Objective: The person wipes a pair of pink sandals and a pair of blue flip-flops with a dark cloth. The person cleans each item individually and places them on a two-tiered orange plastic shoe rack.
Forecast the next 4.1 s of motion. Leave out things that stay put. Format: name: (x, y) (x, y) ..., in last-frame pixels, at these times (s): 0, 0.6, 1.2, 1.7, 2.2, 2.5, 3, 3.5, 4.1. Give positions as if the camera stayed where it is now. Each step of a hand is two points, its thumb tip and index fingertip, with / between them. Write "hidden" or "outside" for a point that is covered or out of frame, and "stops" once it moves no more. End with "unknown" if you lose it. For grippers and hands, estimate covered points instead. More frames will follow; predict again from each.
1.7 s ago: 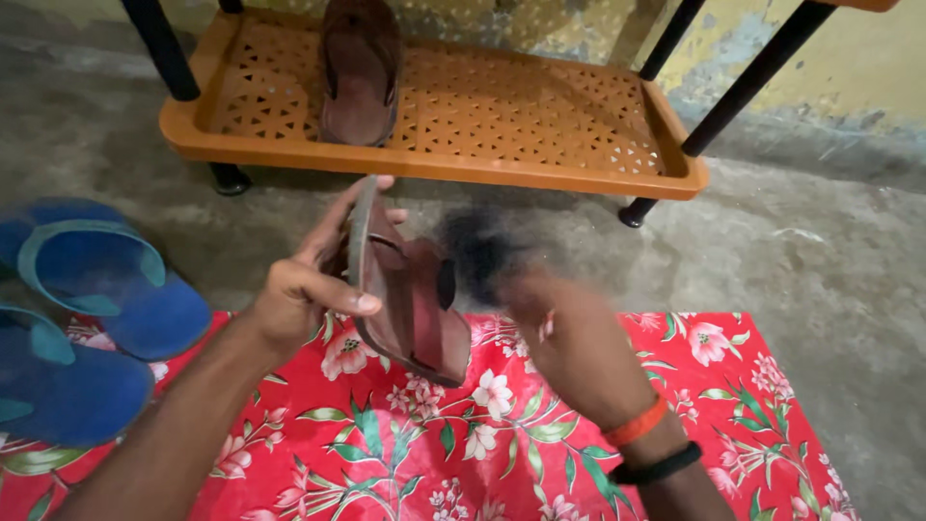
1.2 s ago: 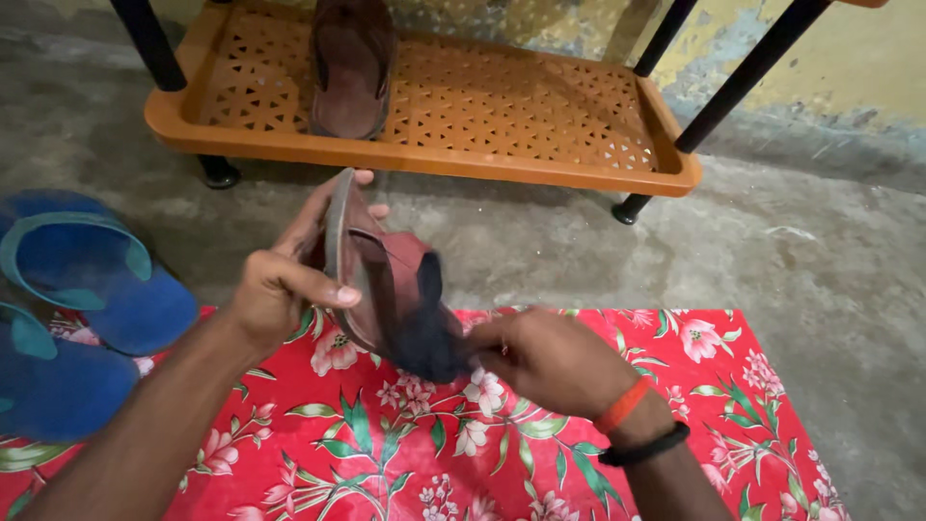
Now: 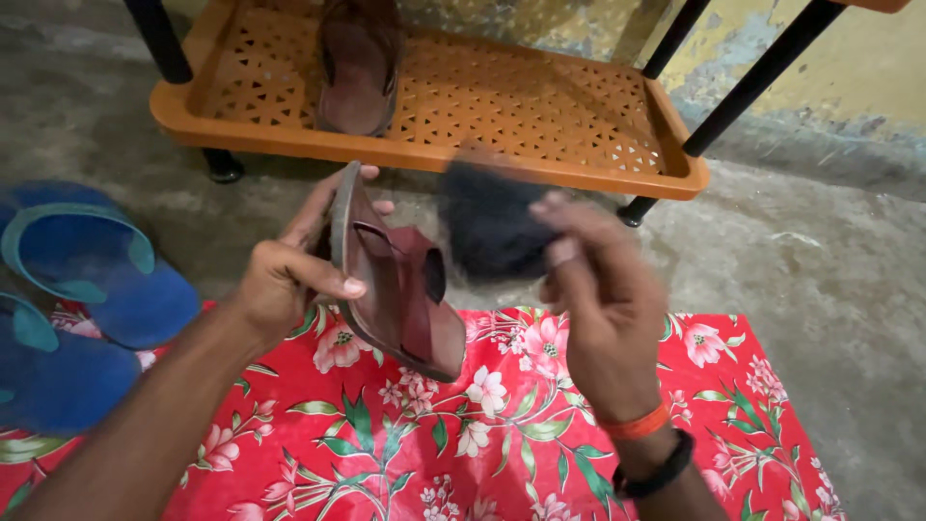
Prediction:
pink sandal: (396, 282) (393, 280) (392, 278) (388, 281) (391, 281) (409, 288) (387, 286) (428, 305) (399, 258)
dark cloth: (495, 220) (456, 284) (478, 350) (457, 342) (438, 311) (450, 310) (454, 344) (493, 267) (414, 336)
left hand: (344, 288)/(366, 175) (343, 286)/(367, 175) (340, 288)/(364, 170) (343, 291)/(369, 180) (347, 309)/(383, 179) (370, 326)/(403, 184) (345, 304)/(359, 184) (410, 299)/(389, 174) (384, 288)/(364, 177)
right hand: (548, 273)/(537, 233) (485, 329)/(471, 316) (513, 346)/(487, 338) (485, 342)/(466, 331) (464, 370)/(429, 321) (451, 358)/(425, 317) (478, 364)/(457, 331) (519, 299)/(535, 244) (458, 357)/(425, 320)

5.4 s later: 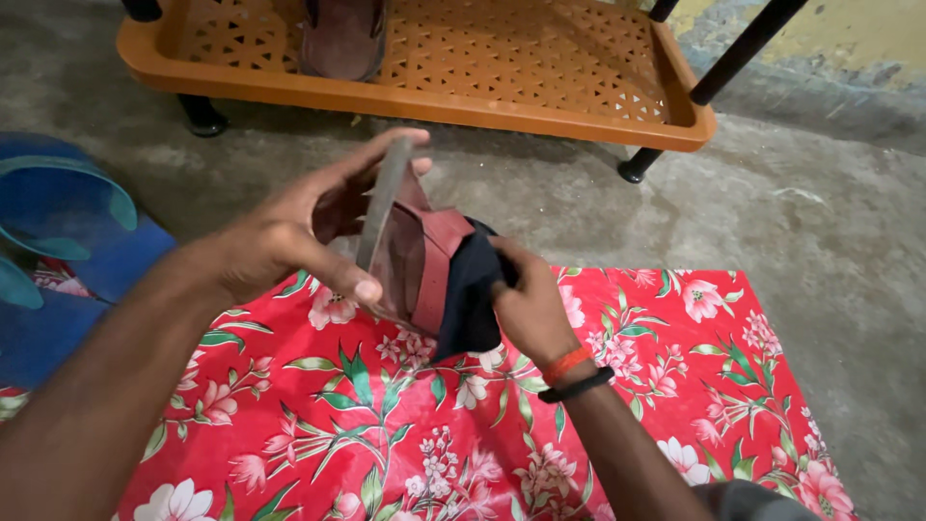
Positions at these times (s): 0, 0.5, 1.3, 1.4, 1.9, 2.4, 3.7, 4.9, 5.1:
pink sandal: (412, 249) (406, 242) (406, 243) (412, 244) (450, 249) (430, 249) (395, 234) (402, 234) (411, 250)
dark cloth: (473, 292) (465, 274) (450, 278) (409, 268) (453, 266) (417, 286) (459, 300) (425, 361) (474, 217)
left hand: (360, 298)/(413, 140) (369, 262)/(383, 125) (364, 264)/(387, 130) (368, 273)/(396, 130) (414, 314)/(462, 145) (380, 295)/(429, 142) (336, 246)/(377, 129) (362, 249)/(370, 132) (373, 244)/(373, 128)
right hand: (496, 286)/(479, 246) (452, 307)/(470, 244) (454, 310)/(439, 294) (452, 302)/(433, 285) (465, 275)/(454, 261) (458, 311)/(437, 296) (477, 310)/(468, 292) (458, 346)/(428, 335) (490, 263)/(475, 233)

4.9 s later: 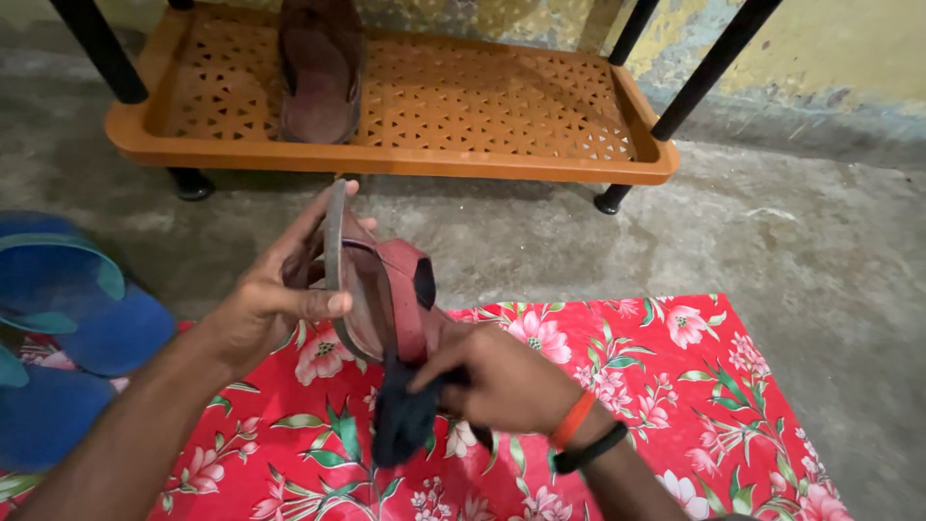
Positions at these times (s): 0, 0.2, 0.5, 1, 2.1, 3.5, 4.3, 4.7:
pink sandal: (382, 287) (392, 301) (379, 268) (404, 319) (423, 299) (391, 286) (409, 303) (388, 292)
dark cloth: (409, 410) (448, 268) (418, 312) (470, 291) (445, 313) (433, 307) (485, 255) (438, 315)
left hand: (342, 306)/(348, 192) (353, 301)/(350, 188) (358, 349)/(389, 196) (330, 400)/(429, 236) (402, 358)/(416, 203) (378, 301)/(357, 187) (375, 338)/(374, 200) (368, 334)/(371, 197)
right hand: (441, 393)/(412, 383) (467, 310)/(450, 283) (460, 321)/(433, 287) (479, 305)/(457, 292) (437, 317)/(427, 308) (460, 323)/(442, 301) (509, 294)/(488, 268) (451, 320)/(445, 311)

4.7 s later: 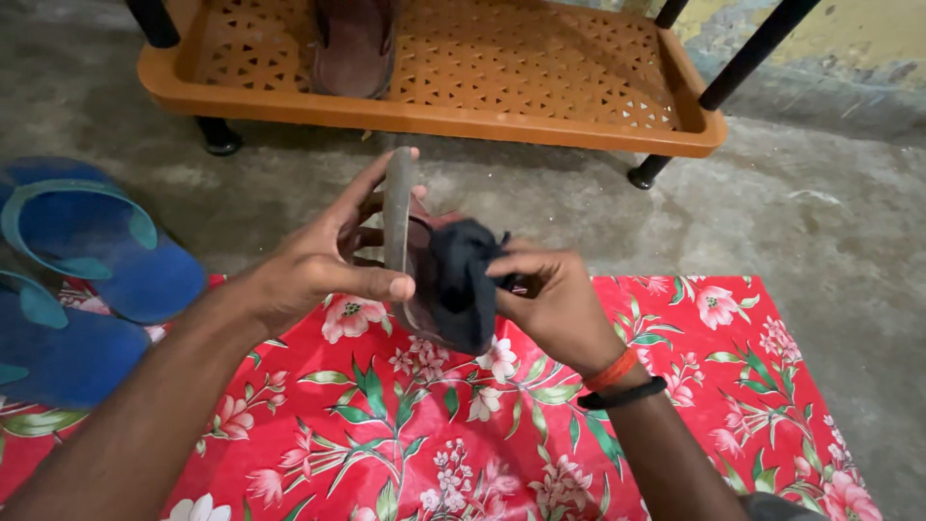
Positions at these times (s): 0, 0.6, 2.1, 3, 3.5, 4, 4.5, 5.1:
pink sandal: (417, 253) (427, 259) (443, 253) (437, 205) (260, 10) stops
pink sandal: (354, 45) (354, 45) (354, 45) (354, 45) (352, 9) (365, 29) stops
dark cloth: (466, 281) (453, 303) (523, 278) (505, 248) (355, 28) (381, 90) (387, 83) (479, 315)
left hand: (398, 294)/(401, 153) (391, 313)/(413, 161) (327, 75)/(295, 65) (242, 72)/(226, 47) (133, 33)/(135, 15) (238, 88)/(201, 42) (235, 82)/(213, 41) (39, 287)/outside
right hand: (479, 286)/(473, 276) (455, 330)/(447, 308) (509, 279)/(515, 271) (502, 254)/(512, 252) (345, 13)/(373, 11) (402, 115)/(395, 74) (412, 129)/(404, 84) (489, 307)/(492, 279)

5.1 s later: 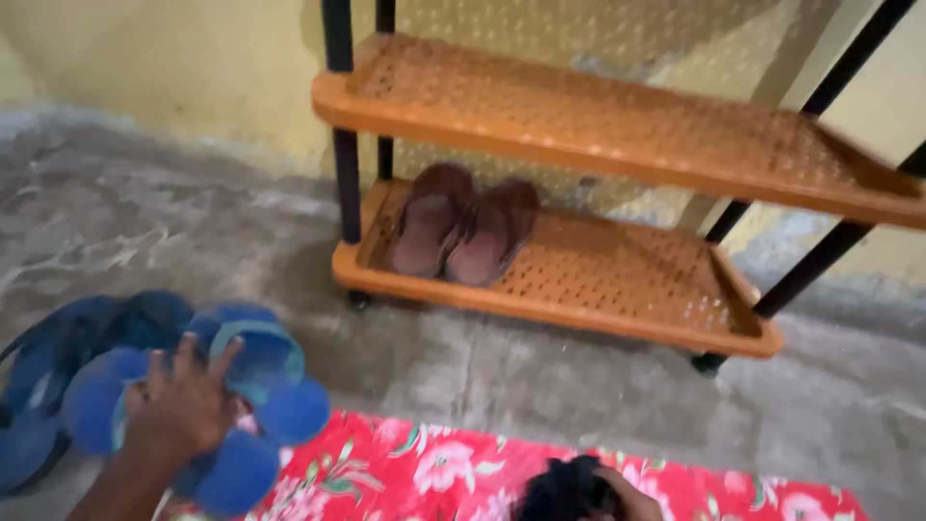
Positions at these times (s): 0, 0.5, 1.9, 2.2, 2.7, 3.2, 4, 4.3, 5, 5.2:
dark cloth: (564, 491) (537, 512) (544, 501) (607, 487) (560, 518) outside (578, 489) (600, 476) (554, 487) (554, 489)
blue flip-flop: (166, 431) (166, 431) (349, 466) (473, 495) outside (422, 507) (532, 452) (535, 460) (501, 430) (493, 426)
blue flip-flop: (258, 370) (258, 370) (380, 396) (476, 417) (476, 442) stops
left hand: (238, 406)/(233, 338) (234, 391)/(214, 337) (354, 416)/(362, 389) (470, 466)/(491, 411) (409, 486)/(395, 426) (416, 449)/(380, 432) (503, 440)/(486, 373) (510, 481)/(514, 364) (501, 433)/(487, 345) (490, 411)/(474, 343)
right hand: (575, 483)/(578, 454) outside/(552, 491) outside/(560, 489) (623, 492)/(623, 466) outside/(562, 504) outside outside/(576, 490) (595, 498)/(589, 463) (568, 520)/(551, 498) (562, 513)/(553, 480)

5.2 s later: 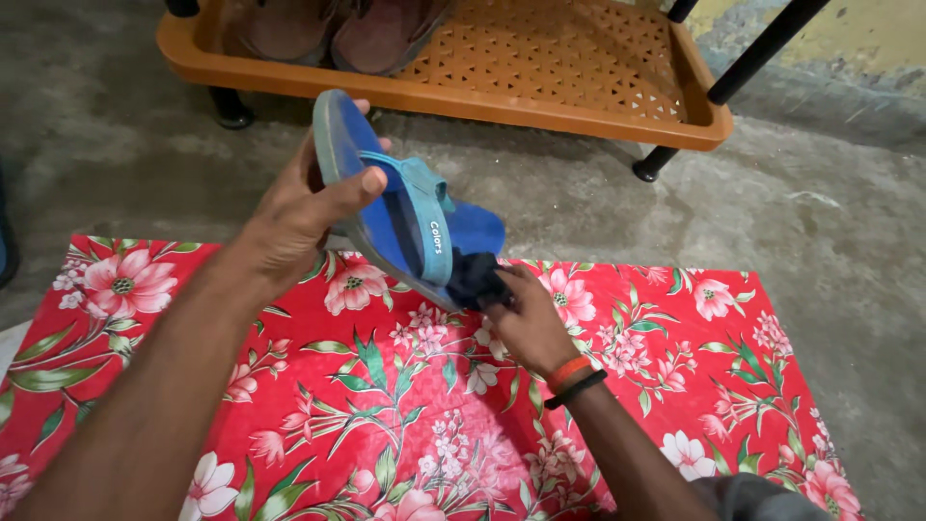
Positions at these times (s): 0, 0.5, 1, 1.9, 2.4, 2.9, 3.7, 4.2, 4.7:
dark cloth: (476, 281) (520, 246) (505, 262) (489, 246) (540, 218) (458, 213) (453, 288) (490, 248) (715, 78)
blue flip-flop: (391, 207) (413, 202) (422, 212) (419, 211) (433, 210) (410, 181) (409, 199) (423, 211) (421, 220)
left hand: (377, 179)/(359, 107) (402, 198)/(386, 104) (410, 204)/(389, 130) (412, 200)/(389, 127) (409, 186)/(393, 124) (428, 203)/(410, 120) (414, 202)/(397, 120) (415, 208)/(403, 112) (399, 202)/(389, 123)
right hand: (484, 302)/(475, 273) (523, 269)/(512, 232) (499, 285)/(494, 266) (491, 299)/(476, 274) (527, 243)/(530, 226) (453, 247)/(448, 205) (496, 302)/(473, 288) (493, 269)/(470, 228) (665, 158)/(681, 124)

